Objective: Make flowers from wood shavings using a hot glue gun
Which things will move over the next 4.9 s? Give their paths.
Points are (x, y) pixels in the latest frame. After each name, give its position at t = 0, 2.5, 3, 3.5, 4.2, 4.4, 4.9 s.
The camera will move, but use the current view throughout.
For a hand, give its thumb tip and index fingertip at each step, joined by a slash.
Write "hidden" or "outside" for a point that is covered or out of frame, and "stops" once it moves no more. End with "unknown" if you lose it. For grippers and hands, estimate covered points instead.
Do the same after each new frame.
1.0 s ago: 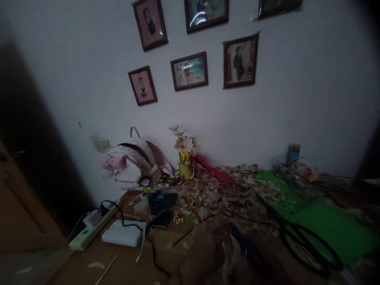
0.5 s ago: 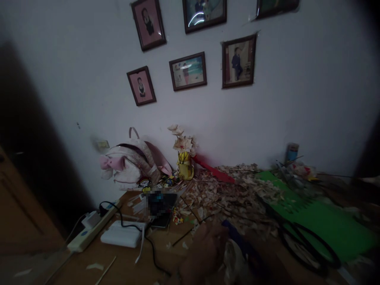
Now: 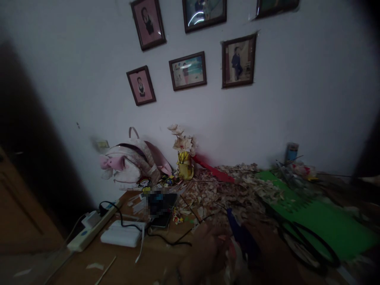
blue hot glue gun: (242, 236) (245, 235) (234, 240) stops
wood shaving flower on a thin stem: hidden (231, 248) (238, 267) stops
right hand: (248, 245)/(241, 226) (247, 243)/(242, 225) (248, 247)/(238, 233) stops

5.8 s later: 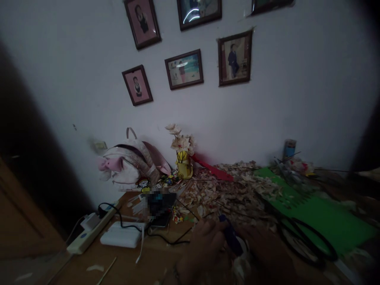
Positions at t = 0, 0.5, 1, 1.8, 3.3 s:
wood shaving flower on a thin stem: (240, 265) (241, 266) (239, 263) (238, 264) (233, 259)
left hand: (226, 245)/(225, 242) (229, 246)/(225, 243) (228, 246)/(223, 243) (224, 244)/(223, 244) (217, 236)/(222, 238)

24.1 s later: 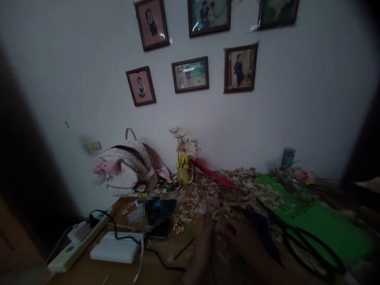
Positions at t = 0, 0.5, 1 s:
wood shaving flower on a thin stem: (218, 231) (226, 237) (224, 235)
right hand: (225, 225)/(222, 228) (231, 238)/(229, 240) (230, 236)/(228, 239)

